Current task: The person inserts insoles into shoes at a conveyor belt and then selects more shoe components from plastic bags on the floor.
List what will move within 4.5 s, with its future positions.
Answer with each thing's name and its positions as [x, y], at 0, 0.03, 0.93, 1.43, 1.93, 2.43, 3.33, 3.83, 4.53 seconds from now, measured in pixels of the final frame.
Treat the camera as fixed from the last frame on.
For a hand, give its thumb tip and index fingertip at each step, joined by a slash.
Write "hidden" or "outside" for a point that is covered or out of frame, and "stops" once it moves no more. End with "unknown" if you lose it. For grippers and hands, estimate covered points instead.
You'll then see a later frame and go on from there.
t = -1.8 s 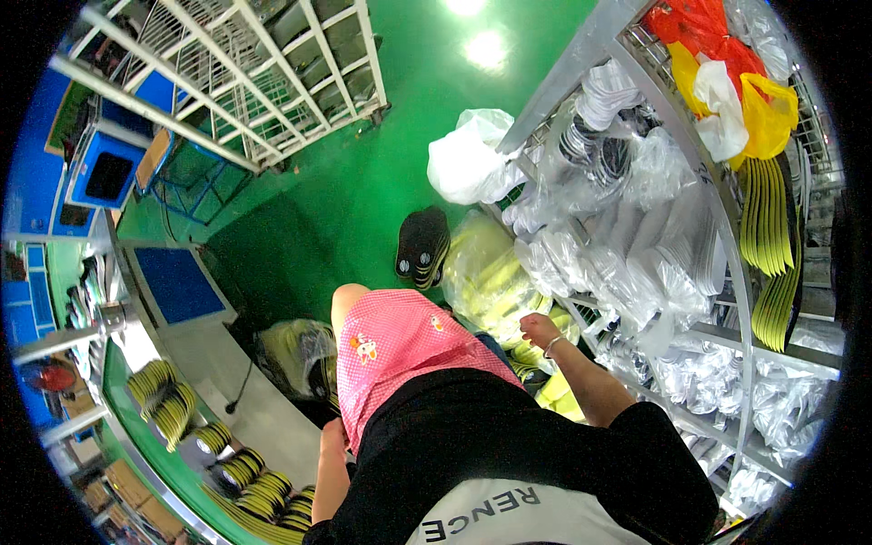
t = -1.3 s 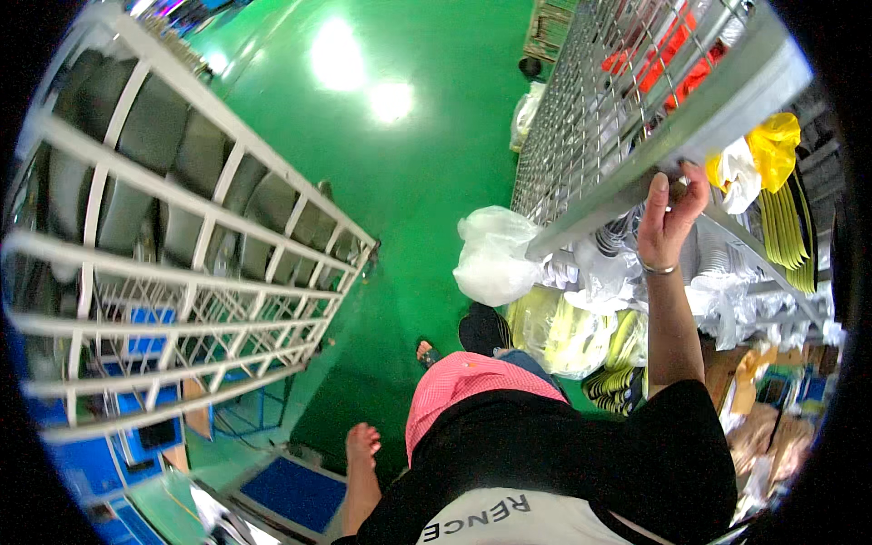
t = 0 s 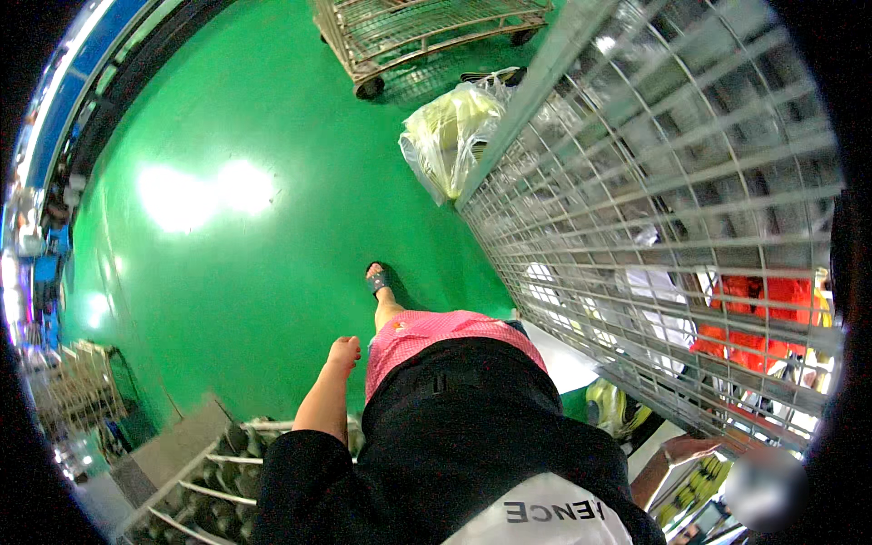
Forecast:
knotted clear bag of yellow insoles: [450, 139] [450, 139] [450, 139] [450, 139] [450, 139] [450, 139] [463, 149] [468, 150] [469, 143]
left hand: [357, 336]/[358, 339] [351, 328]/[351, 332] [309, 26]/[294, 19] outside outside [403, 74]/[402, 66] [410, 134]/[429, 123] [414, 128]/[430, 125] [418, 126]/[430, 124]
right hand: [706, 432]/[724, 436] [707, 432]/[724, 435] [456, 199]/[456, 209] [375, 207]/[372, 213] [412, 197]/[408, 206] [367, 196]/[362, 204] [466, 187]/[476, 195] [492, 201]/[491, 204] [484, 177]/[487, 179]

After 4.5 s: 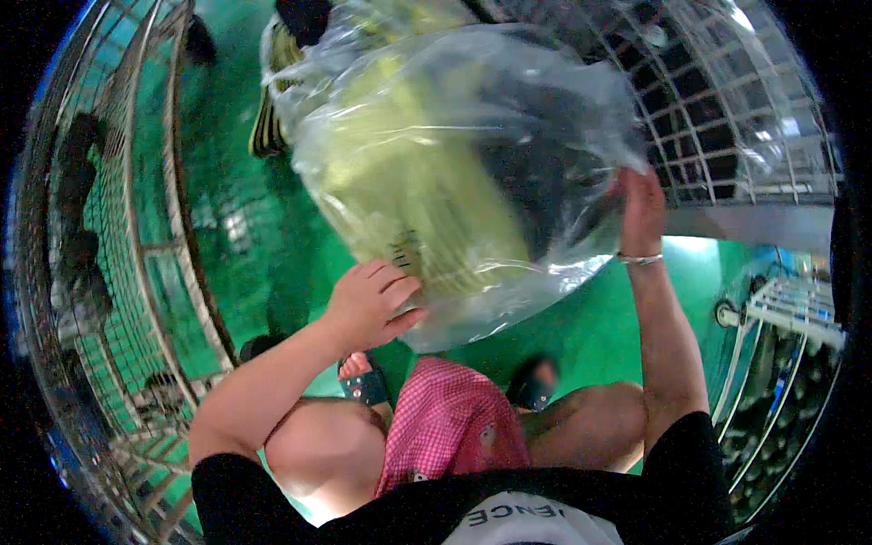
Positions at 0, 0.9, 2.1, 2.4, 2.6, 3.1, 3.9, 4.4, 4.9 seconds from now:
knotted clear bag of yellow insoles: [463, 177] [406, 258] [294, 286] [314, 286] [316, 281] [318, 261] stops
left hand: [413, 312]/[416, 280] [271, 284]/[264, 244] [184, 259]/[191, 253] [302, 291]/[302, 279] [302, 286]/[305, 276] [291, 62]/[281, 61] [309, 36]/[281, 43] stops
right hand: [620, 172]/[614, 165] [352, 511]/[319, 479] [537, 279]/[519, 286] [518, 266]/[512, 248] [417, 163]/[422, 117] [424, 178]/[421, 140] [438, 185]/[435, 147] stops

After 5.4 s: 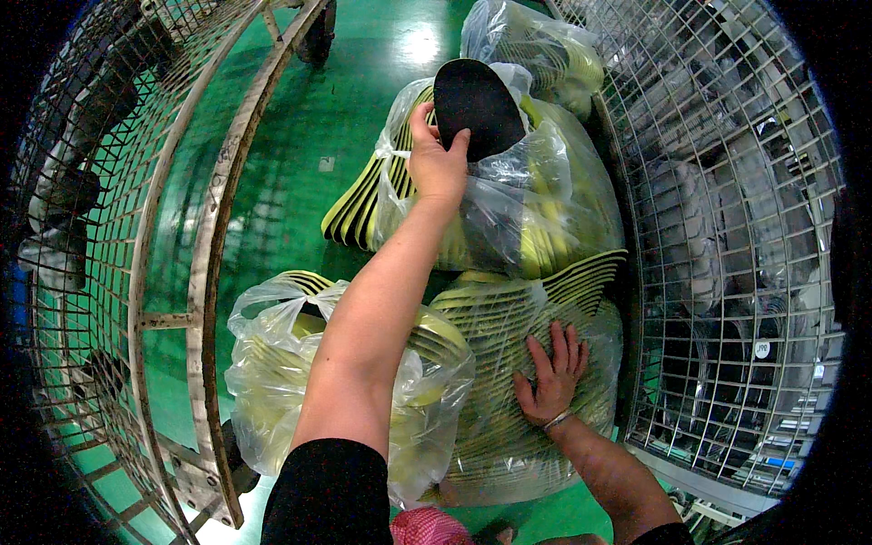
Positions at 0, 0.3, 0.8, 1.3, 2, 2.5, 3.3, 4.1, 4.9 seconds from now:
knotted clear bag of yellow insoles: [350, 386] [350, 386] [350, 386] [350, 386] [353, 403] [316, 399] outside [545, 460] [527, 429]
clear bag of stacked black-and-yellow insoles: [527, 381] [527, 381] [527, 381] [527, 381] [527, 381] [528, 396] [552, 271] [601, 311] [519, 233]
left hand: [466, 135]/[431, 107] [464, 148]/[437, 133] [396, 313]/[379, 261] [355, 455]/[338, 375] [312, 424]/[318, 401] [211, 416]/[210, 383] outside [595, 415]/[576, 401] [493, 205]/[469, 167]
right hand: [520, 374]/[534, 340] [516, 375]/[530, 339] [511, 370]/[523, 337] [519, 374]/[533, 341] [521, 509]/[544, 478] [511, 474]/[533, 443] [544, 318]/[572, 272] [546, 469]/[585, 426] [596, 392]/[608, 357]

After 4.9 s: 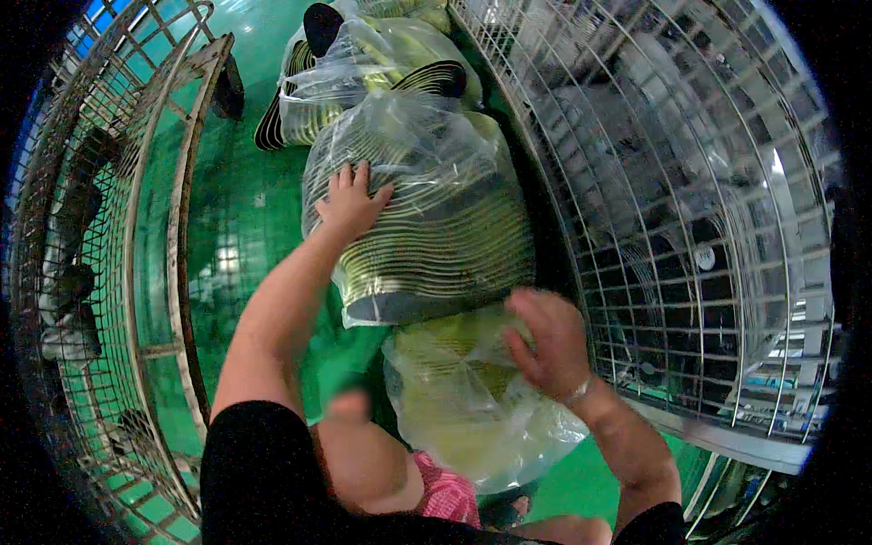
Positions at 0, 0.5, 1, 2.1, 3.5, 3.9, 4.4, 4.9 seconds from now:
clear bag of stacked black-and-yellow insoles: [420, 207] [409, 206] [402, 214] [413, 207] [415, 153] [408, 74] stops
torn-open clear bag of insoles: [361, 71] [361, 71] [361, 71] [359, 51] [171, 198] [216, 209] [383, 198] [424, 225]
left hand: [388, 190]/[362, 164] [378, 202]/[369, 208] [381, 208]/[375, 217] [278, 31]/[292, 28] unknown
right hand: [505, 339]/[510, 302] [459, 258]/[475, 224] [430, 239]/[447, 187] [421, 246]/[435, 203] [414, 264]/[384, 215] [350, 205]/[356, 205] [505, 210]/[514, 201] [526, 242]/[546, 215]

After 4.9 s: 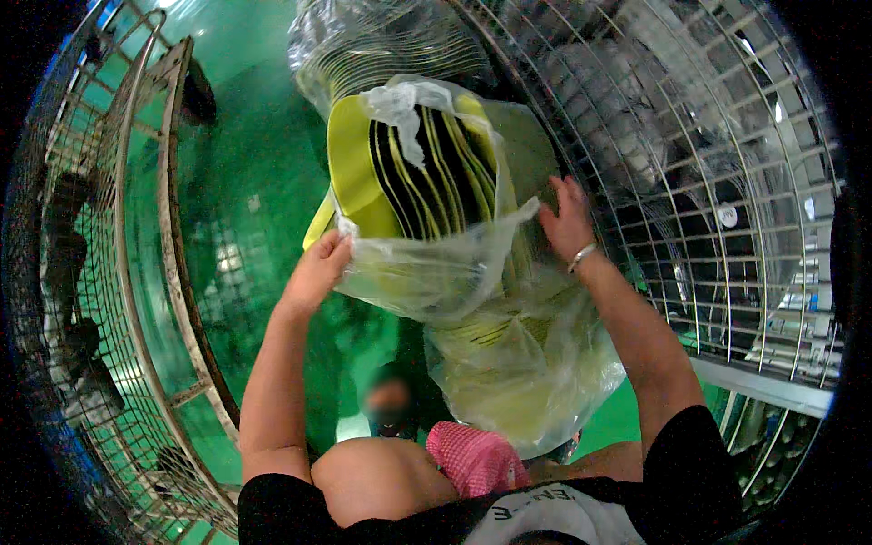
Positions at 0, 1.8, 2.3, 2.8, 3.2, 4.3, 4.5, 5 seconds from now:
torn-open clear bag of insoles: [436, 204] [436, 201] [454, 192] [452, 200] [422, 193] stops
handful of black-and-yellow insoles: hidden [397, 176] [408, 190] [395, 168] [357, 123] [566, 227] [571, 234] [570, 245]
left hand: [350, 238]/[356, 239] [388, 187]/[374, 167] [413, 219]/[390, 202] [410, 226]/[384, 205] [303, 218]/[305, 169] [519, 241]/[525, 231] [520, 244]/[534, 235] [514, 222]/[549, 220]
right hand: [540, 205]/[555, 175] [519, 363]/[545, 316] [504, 257]/[551, 233] [514, 259]/[527, 237] [588, 275]/[590, 212] [611, 282]/[605, 239] [606, 285]/[605, 241] [598, 290]/[594, 244]

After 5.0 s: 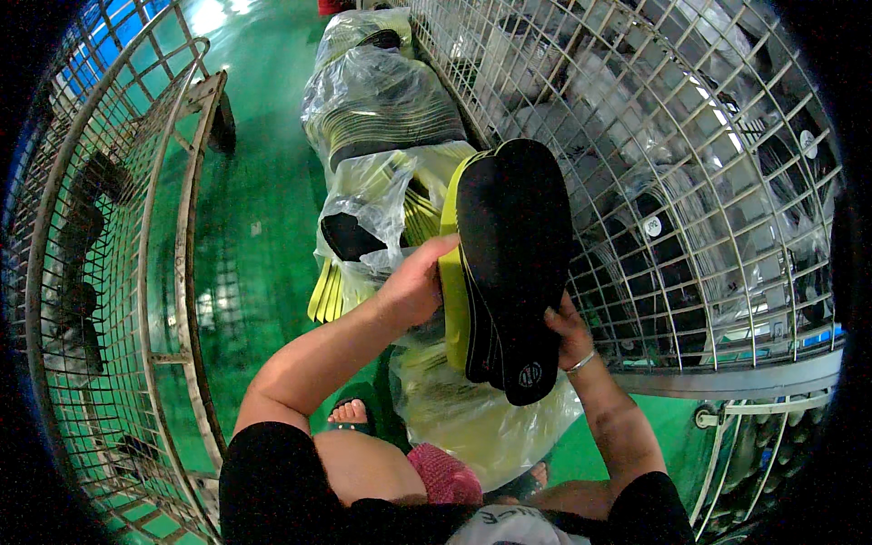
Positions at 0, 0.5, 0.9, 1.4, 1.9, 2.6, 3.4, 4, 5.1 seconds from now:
handful of black-and-yellow insoles: [511, 268] [511, 270] [507, 273] [504, 274] [460, 262] [546, 282] [539, 278] [520, 281] [502, 314]
single black-and-yellow insole: hidden hidden hidden hidden hidden [451, 284] [484, 240] [481, 213] hidden
left hand: [454, 237]/[487, 241] [450, 229]/[482, 234] [448, 228]/[478, 234] [443, 227]/[476, 232] [417, 252]/[444, 246] [450, 261]/[455, 246] [504, 286]/[509, 297] [382, 233]/[366, 231] [432, 249]/[445, 252]
right hand: [544, 314]/[543, 278] [544, 316]/[543, 279] [540, 317]/[540, 282] [537, 320]/[540, 284] [488, 339]/[519, 273] [565, 297]/[557, 274] [565, 304]/[540, 292] [540, 300]/[528, 295] [539, 333]/[526, 314]

